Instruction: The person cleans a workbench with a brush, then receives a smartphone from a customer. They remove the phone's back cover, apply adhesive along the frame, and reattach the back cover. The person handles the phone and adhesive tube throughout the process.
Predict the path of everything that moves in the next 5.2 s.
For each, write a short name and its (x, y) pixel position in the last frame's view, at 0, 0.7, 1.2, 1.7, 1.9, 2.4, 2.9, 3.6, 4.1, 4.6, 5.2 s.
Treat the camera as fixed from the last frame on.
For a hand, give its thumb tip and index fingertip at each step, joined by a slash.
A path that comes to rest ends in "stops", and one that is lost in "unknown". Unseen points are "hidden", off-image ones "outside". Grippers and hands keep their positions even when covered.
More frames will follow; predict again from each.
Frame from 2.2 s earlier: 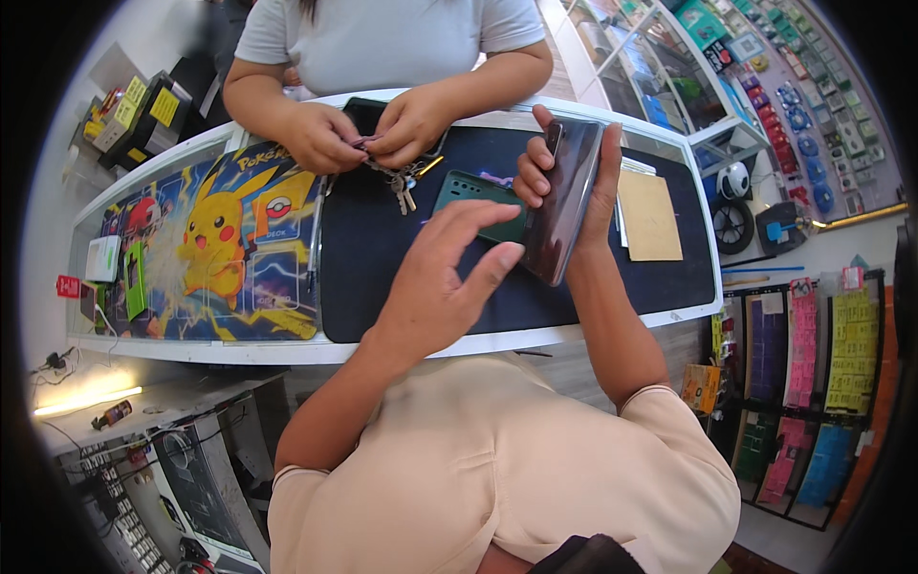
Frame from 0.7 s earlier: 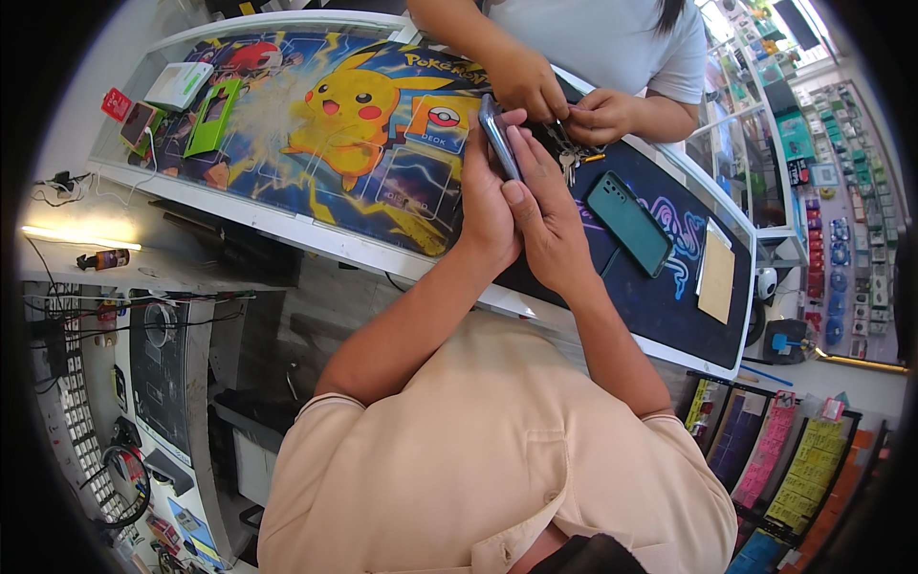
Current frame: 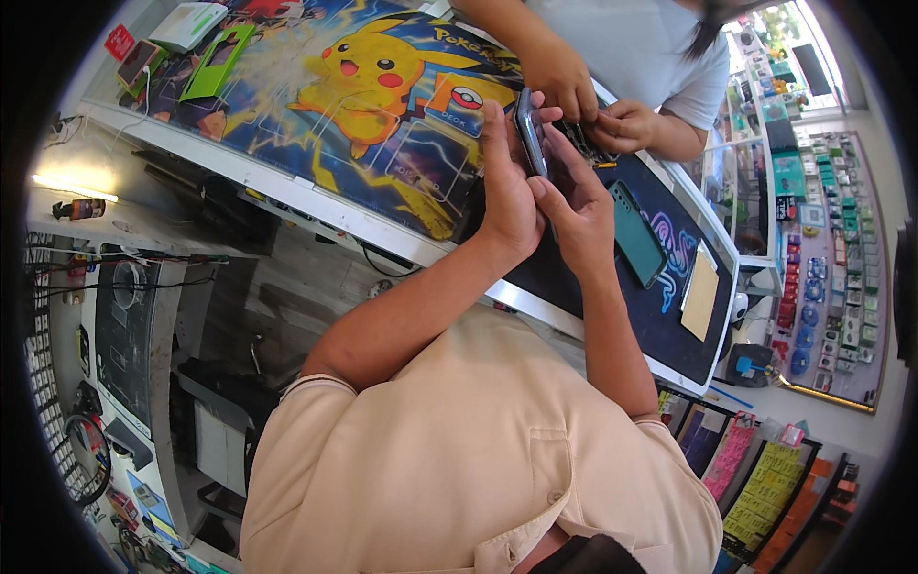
dark smartphone with loose screen: (534, 143) (571, 170) (572, 190) (585, 188) (592, 188) (605, 192) (601, 189) (575, 173) (619, 204) (612, 209) (607, 198)
left hand: (476, 107)/(540, 101) (585, 199)/(561, 111) (571, 220)/(551, 113) (578, 220)/(561, 114) (584, 209)/(568, 111) (634, 183)/(601, 98) (644, 167)/(604, 82) (573, 112)/(552, 65) (644, 222)/(641, 127) (632, 240)/(635, 155) (628, 241)/(635, 157)
right hand: (527, 185)/(548, 133) (557, 221)/(574, 150) (553, 238)/(581, 152) (569, 239)/(596, 152) (579, 237)/(603, 152) (593, 228)/(613, 157) (584, 221)/(611, 155) (583, 188)/(598, 124) (583, 241)/(610, 172) (583, 248)/(610, 187) (577, 241)/(600, 179)

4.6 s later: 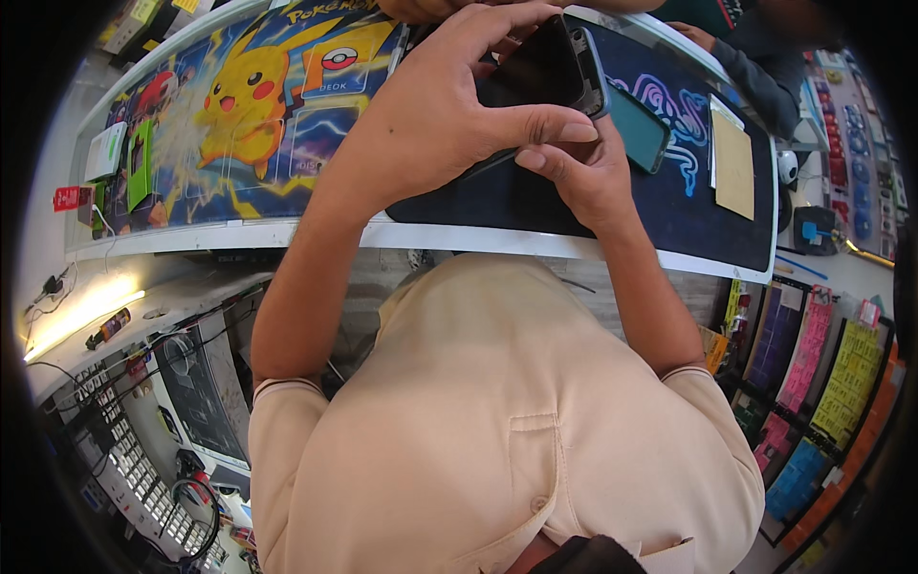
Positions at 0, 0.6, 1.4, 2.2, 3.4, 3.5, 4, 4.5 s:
dark smartphone with loose screen: (538, 93) (525, 83) (490, 83) (478, 85) (407, 187) (386, 192) (316, 219) (290, 81)
left hand: (567, 124)/(536, 15) (561, 128)/(534, 17) (542, 98)/(497, 13) (520, 80)/(487, 15) (272, 159)/(359, 131) (243, 189)/(327, 151) (199, 262)/(251, 201) (238, 357)/(249, 317)
right hand: (520, 156)/(540, 67) (510, 151)/(523, 63) (485, 154)/(496, 40) (469, 140)/(479, 43) (453, 144)/(362, 177) (423, 149)/(338, 192) (313, 177)/(275, 222) (275, 82)/(280, 59)

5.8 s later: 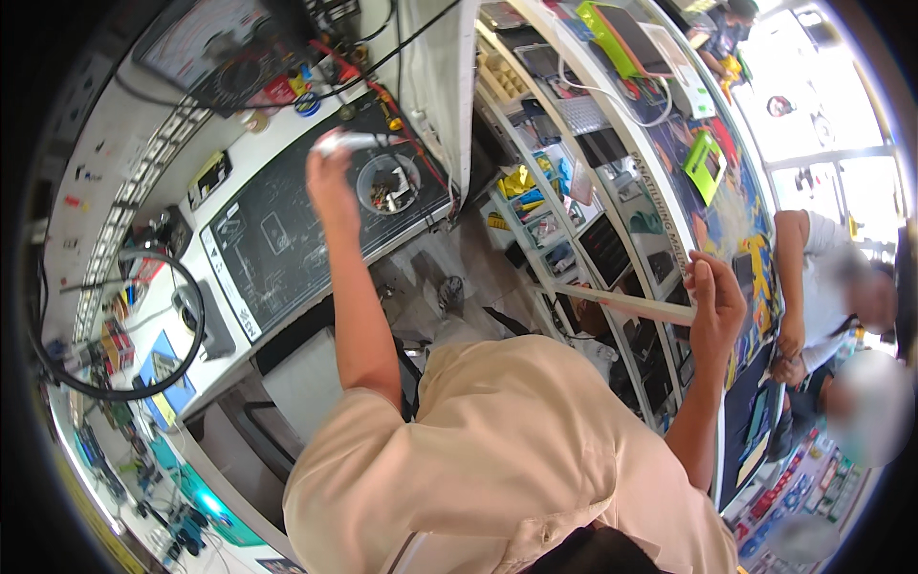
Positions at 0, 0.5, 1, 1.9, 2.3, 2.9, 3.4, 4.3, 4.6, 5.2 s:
white and red adhesive tube: (359, 141) (642, 316) (734, 418) (754, 419) (754, 404) (750, 369) (767, 379) (748, 392) stops
left hand: (343, 153)/(340, 137) (651, 339)/(651, 288) (745, 400)/(749, 395) (787, 397)/(783, 393) (798, 345)/(793, 348) (752, 275)/(742, 291) (535, 238)/(514, 253) (570, 236)/(565, 255) (643, 271)/(632, 275) (734, 218)/(716, 224)
right hand: (700, 266)/(691, 258) (616, 331)/(619, 299) (724, 413)/(735, 403) (755, 428)/(750, 409) (760, 410)/(751, 386) (753, 378)/(741, 355) (762, 368)/(757, 370) (746, 359)/(760, 346) (726, 314)/(758, 291) (724, 306)/(761, 277)

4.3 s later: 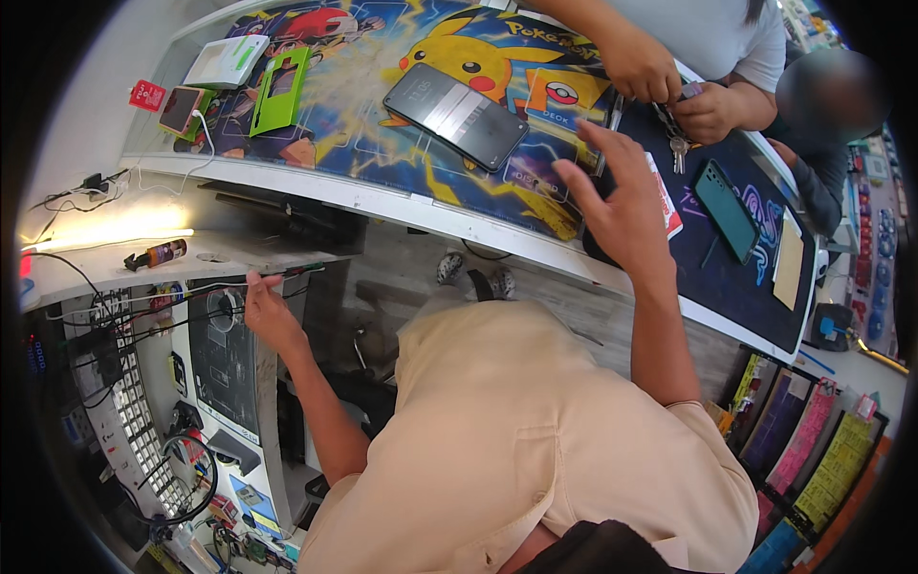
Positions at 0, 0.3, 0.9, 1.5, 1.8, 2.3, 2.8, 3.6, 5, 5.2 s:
dark smartphone with loose screen: (455, 116) (455, 116) (455, 116) (455, 116) (455, 116) (451, 106) (435, 82) (428, 74) (484, 81) (488, 84)
left hand: (249, 278)/(280, 278) (264, 268)/(294, 259) (234, 156)/(279, 146) (257, 91)/(311, 51) (256, 93)/(297, 69) (319, 98)/(355, 82) (382, 43)/(441, 54) (341, 44)/(443, 30) (474, 100)/(475, 37) (486, 110)/(477, 38)
right hand: (566, 172)/(587, 129) (462, 156)/(485, 79) (458, 148)/(471, 62) (268, 214)/(265, 126) (443, 141)/(465, 78) (456, 142)/(484, 100) (456, 105)/(457, 75) (432, 128)/(467, 62) (472, 161)/(502, 70) (476, 163)/(510, 71)

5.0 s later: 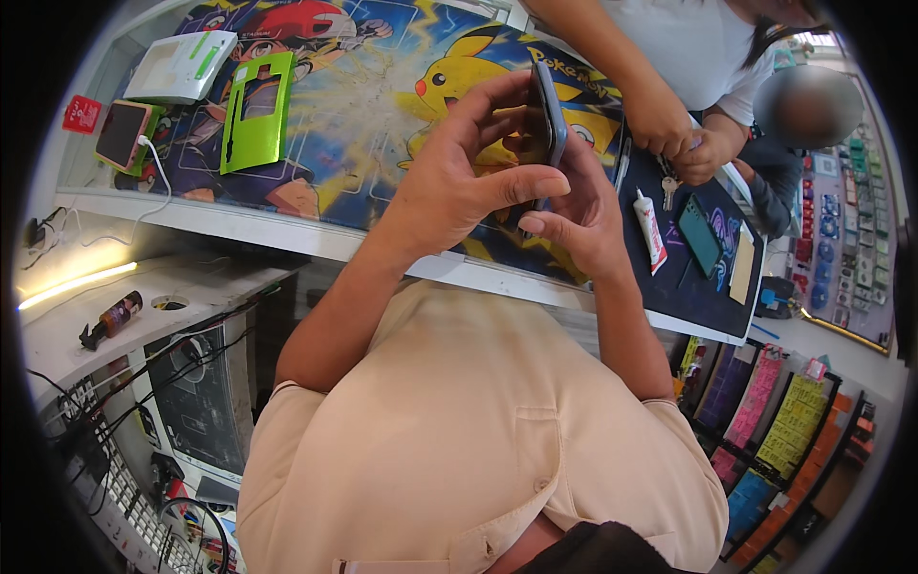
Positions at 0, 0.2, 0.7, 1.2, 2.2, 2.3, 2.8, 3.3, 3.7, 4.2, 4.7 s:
dark smartphone with loose screen: (545, 143) (547, 146) (553, 149) (550, 151) (589, 158) (610, 156) (582, 181) (581, 184) (598, 192) (591, 187) (576, 181)
left hand: (562, 186)/(529, 81) (566, 194)/(531, 83) (569, 207)/(540, 87) (568, 200)/(545, 80) (629, 180)/(601, 95) (634, 191)/(617, 110) (584, 212)/(587, 152) (585, 209)/(591, 156) (600, 214)/(609, 159) (578, 210)/(607, 154) (570, 219)/(591, 143)
right hand: (523, 227)/(541, 116) (526, 229)/(547, 117) (530, 234)/(552, 115) (530, 230)/(554, 113) (559, 201)/(572, 154) (584, 210)/(602, 153) (646, 243)/(667, 215) (637, 237)/(657, 214) (636, 217)/(654, 181) (608, 171)/(596, 139) (592, 171)/(588, 137)

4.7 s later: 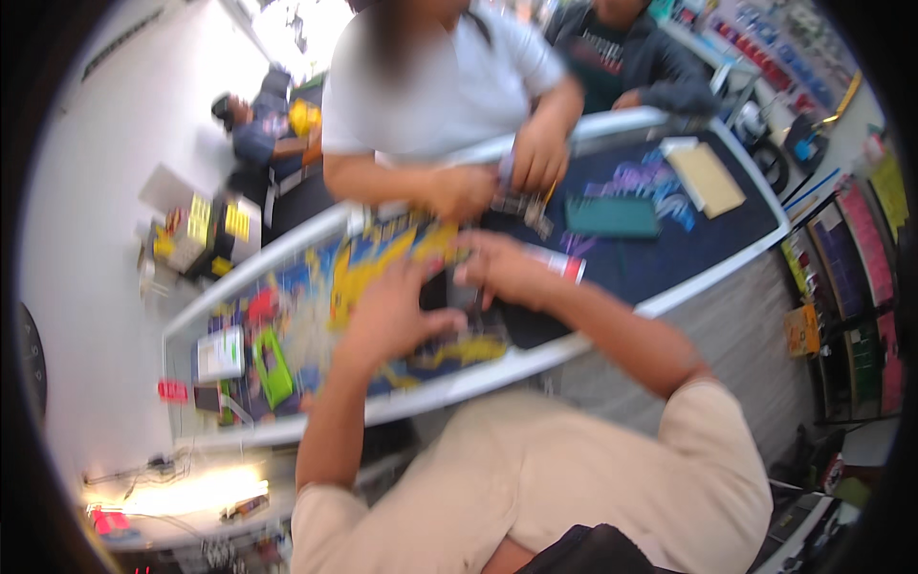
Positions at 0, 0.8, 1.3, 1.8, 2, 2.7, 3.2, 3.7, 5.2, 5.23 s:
dark smartphone with loose screen: (450, 291) (433, 302) (425, 308) (419, 317) (421, 316) (422, 310) (424, 312) (421, 315) (409, 348) (409, 347)
white and red adhesive tube: (552, 263) (552, 263) (552, 263) (552, 263) (552, 263) (546, 258) (560, 248) (480, 223) (372, 342) (370, 342)
left hand: (457, 321)/(434, 262) (411, 349)/(389, 289) (418, 345)/(389, 285) (419, 351)/(390, 288) (420, 352)/(385, 293) (422, 342)/(388, 297) (422, 343)/(388, 298) (422, 346)/(388, 297) (423, 354)/(386, 298) (423, 354)/(385, 297)
right hand: (457, 274)/(451, 249) (466, 269)/(460, 251) (459, 299)/(444, 241) (438, 339)/(396, 284) (437, 339)/(396, 282) (542, 267)/(549, 232) (570, 266)/(574, 245) (491, 201)/(487, 185) (332, 274)/(369, 305) (329, 275)/(367, 305)

